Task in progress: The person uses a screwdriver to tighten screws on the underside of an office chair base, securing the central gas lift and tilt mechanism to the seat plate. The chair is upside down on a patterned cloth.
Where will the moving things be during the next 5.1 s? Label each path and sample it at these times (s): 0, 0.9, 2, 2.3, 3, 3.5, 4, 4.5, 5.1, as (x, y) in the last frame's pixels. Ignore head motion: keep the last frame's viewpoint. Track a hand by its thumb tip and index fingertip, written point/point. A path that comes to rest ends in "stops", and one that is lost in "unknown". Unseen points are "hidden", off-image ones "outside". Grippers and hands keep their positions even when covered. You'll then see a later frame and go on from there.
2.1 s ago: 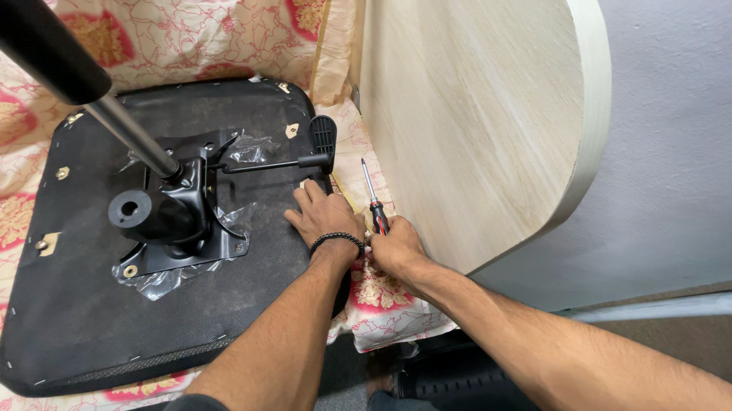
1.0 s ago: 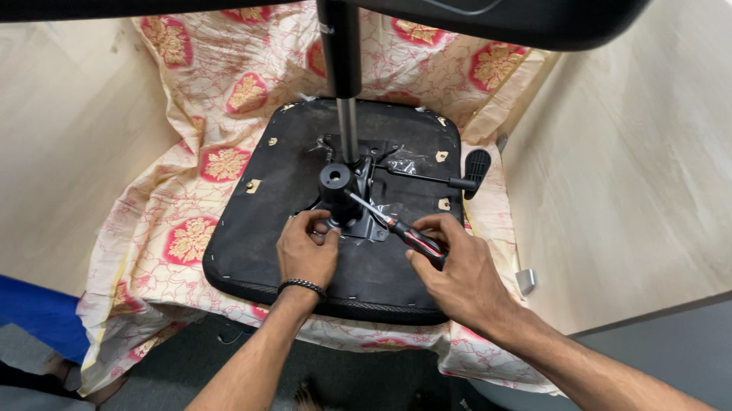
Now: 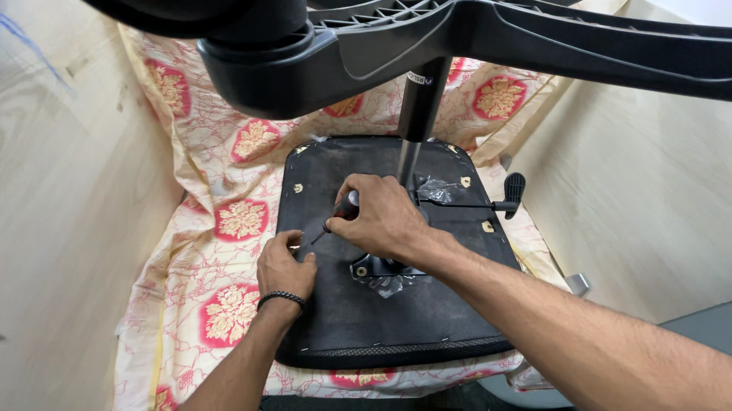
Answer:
screwdriver with black and red handle: (340, 215) (337, 192) (320, 192) (311, 195) (319, 198) (330, 201) (333, 184) (361, 188) (347, 201)
left hand: (311, 255)/(296, 235) (305, 246)/(301, 230) (309, 234)/(306, 230) (301, 239)/(303, 234) (297, 243)/(300, 236) (296, 239)/(301, 233) (307, 237)/(303, 234) (297, 242)/(295, 232) (306, 242)/(298, 232)
right hand: (331, 224)/(346, 209) (330, 197)/(346, 179) (310, 187)/(330, 175) (314, 195)/(328, 171) (324, 202)/(325, 189) (331, 193)/(351, 188) (345, 180)/(343, 174) (368, 187)/(368, 180) (347, 201)/(361, 190)

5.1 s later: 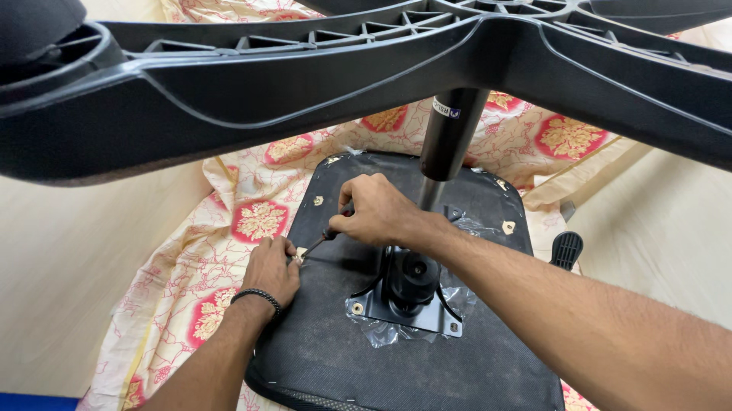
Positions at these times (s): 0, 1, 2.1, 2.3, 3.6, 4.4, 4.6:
screwdriver with black and red handle: (334, 228) (313, 226) (310, 219) (314, 218) (307, 218) stops
left hand: (296, 262)/(290, 252) (285, 255)/(292, 257) (310, 235)/(313, 224) (313, 237)/(313, 223) (319, 235)/(312, 221) (322, 236)/(307, 227) (324, 240)/(306, 221)
right hand: (333, 228)/(350, 217) (318, 225)/(322, 216) (306, 208)/(337, 201) (316, 213)/(329, 206) (285, 219)/(330, 190) (305, 207)/(334, 202) (320, 221)/(314, 208)

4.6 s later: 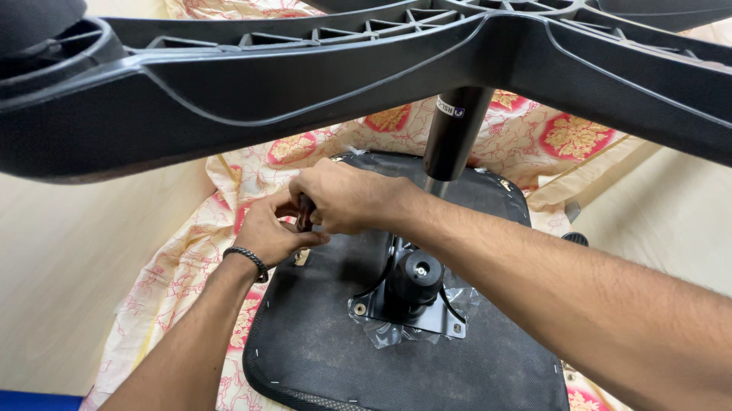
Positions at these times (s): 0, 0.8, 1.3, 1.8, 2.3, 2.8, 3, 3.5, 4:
left hand: (323, 242)/(304, 223) (314, 234)/(317, 219) (323, 242)/(291, 229) (306, 246)/(306, 231) (316, 248)/(303, 229) (317, 242)/(307, 226) (319, 244)/(306, 231) (315, 246)/(315, 229) (303, 272)/(296, 233)
right hand: (318, 224)/(312, 211) (321, 230)/(311, 208) (286, 213)/(324, 204) (319, 234)/(298, 222) (306, 232)/(314, 218) (302, 235)/(317, 203) (309, 216)/(344, 221) (328, 226)/(303, 222) (303, 220)/(324, 214)

